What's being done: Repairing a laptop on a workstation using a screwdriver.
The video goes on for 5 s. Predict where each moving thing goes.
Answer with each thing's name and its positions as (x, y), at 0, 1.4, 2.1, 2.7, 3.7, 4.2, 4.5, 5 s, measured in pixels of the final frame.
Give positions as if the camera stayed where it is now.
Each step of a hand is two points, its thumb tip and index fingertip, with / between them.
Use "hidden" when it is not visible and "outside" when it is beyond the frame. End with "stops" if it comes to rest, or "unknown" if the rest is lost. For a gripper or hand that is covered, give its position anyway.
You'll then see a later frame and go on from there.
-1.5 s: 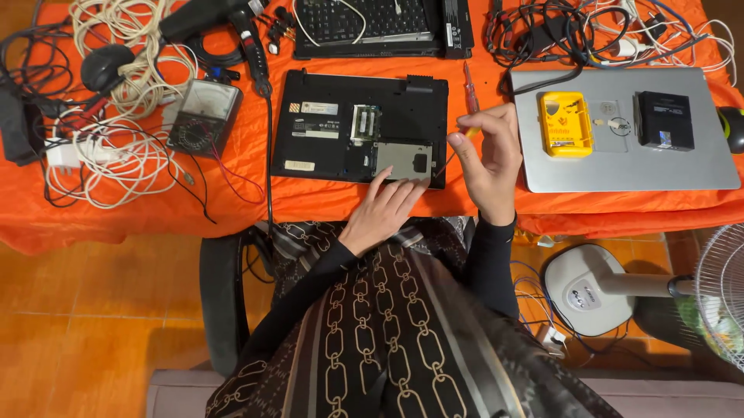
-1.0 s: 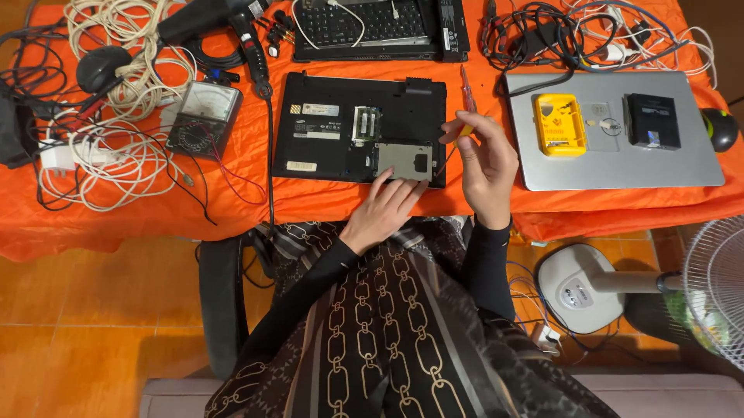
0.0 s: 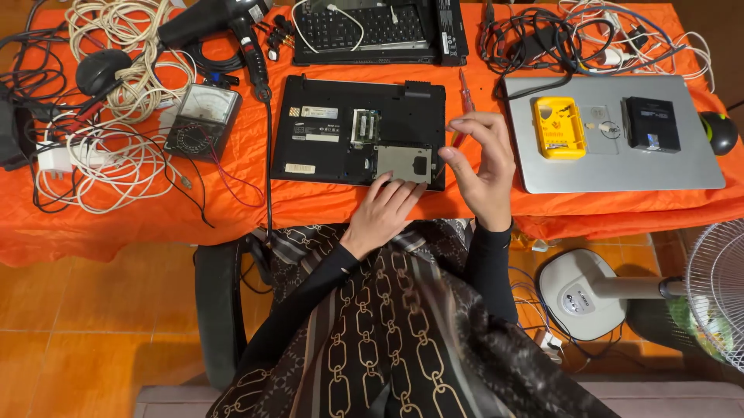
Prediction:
right hand: (441, 147)/(455, 123) (451, 148)/(465, 126) (468, 142)/(473, 115) (464, 148)/(473, 123) (450, 158)/(462, 131) (459, 153)/(464, 131) (446, 157)/(461, 134) (452, 158)/(461, 136)

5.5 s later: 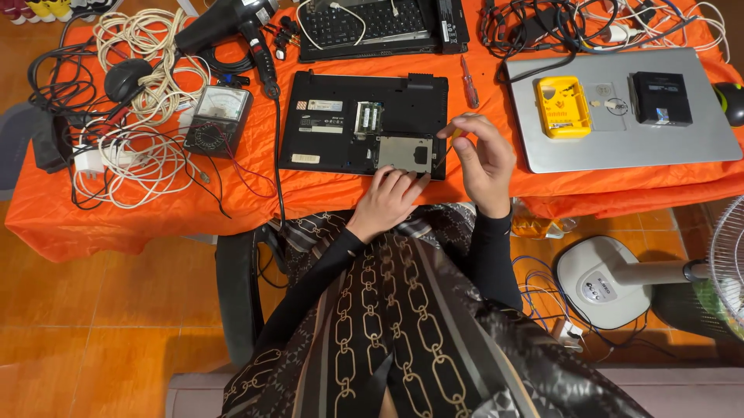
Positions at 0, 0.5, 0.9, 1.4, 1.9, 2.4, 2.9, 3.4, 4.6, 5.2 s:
right hand: (454, 141)/(455, 122) (454, 145)/(452, 130) (448, 145)/(446, 127) (445, 143)/(445, 122) (451, 144)/(461, 127) (446, 144)/(458, 121) (463, 144)/(470, 123) (461, 137)/(474, 114) (466, 139)/(484, 118) (457, 142)/(475, 120)

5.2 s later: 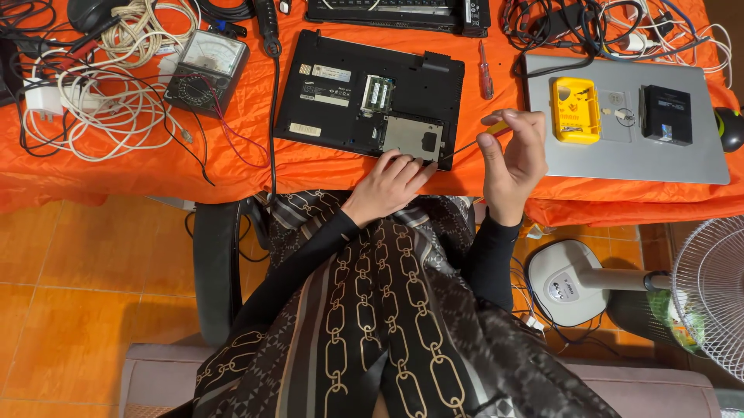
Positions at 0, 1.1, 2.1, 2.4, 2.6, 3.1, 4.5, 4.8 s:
right hand: (478, 135)/(503, 113) (487, 133)/(507, 100) (480, 133)/(507, 113) (489, 132)/(509, 107) (481, 134)/(507, 107) (490, 131)/(513, 99) (485, 130)/(511, 98) (481, 130)/(506, 105)

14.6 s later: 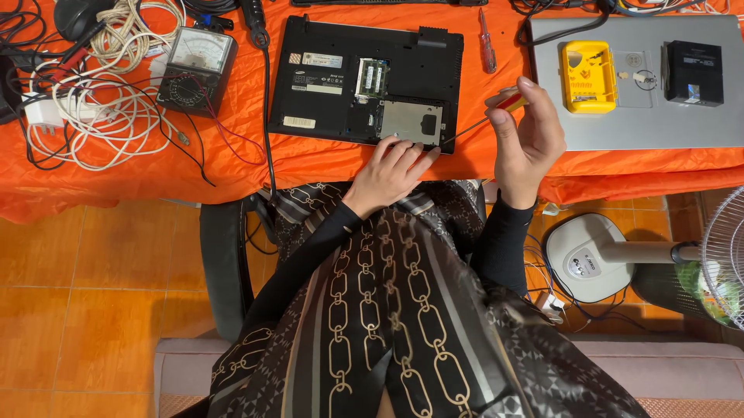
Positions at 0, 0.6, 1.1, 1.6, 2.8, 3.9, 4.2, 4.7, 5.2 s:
yellow and red handled screwdriver: (492, 115) (493, 115) (503, 114) (500, 113) (561, 99) (667, 85) (691, 82) (660, 90) (555, 81)
right hand: (490, 112)/(519, 80) (490, 111)/(518, 82) (498, 111)/(531, 81) (497, 112)/(529, 80) (587, 97)/(632, 85) (714, 91)/outside (712, 88)/outside (696, 94)/outside (585, 78)/(630, 62)

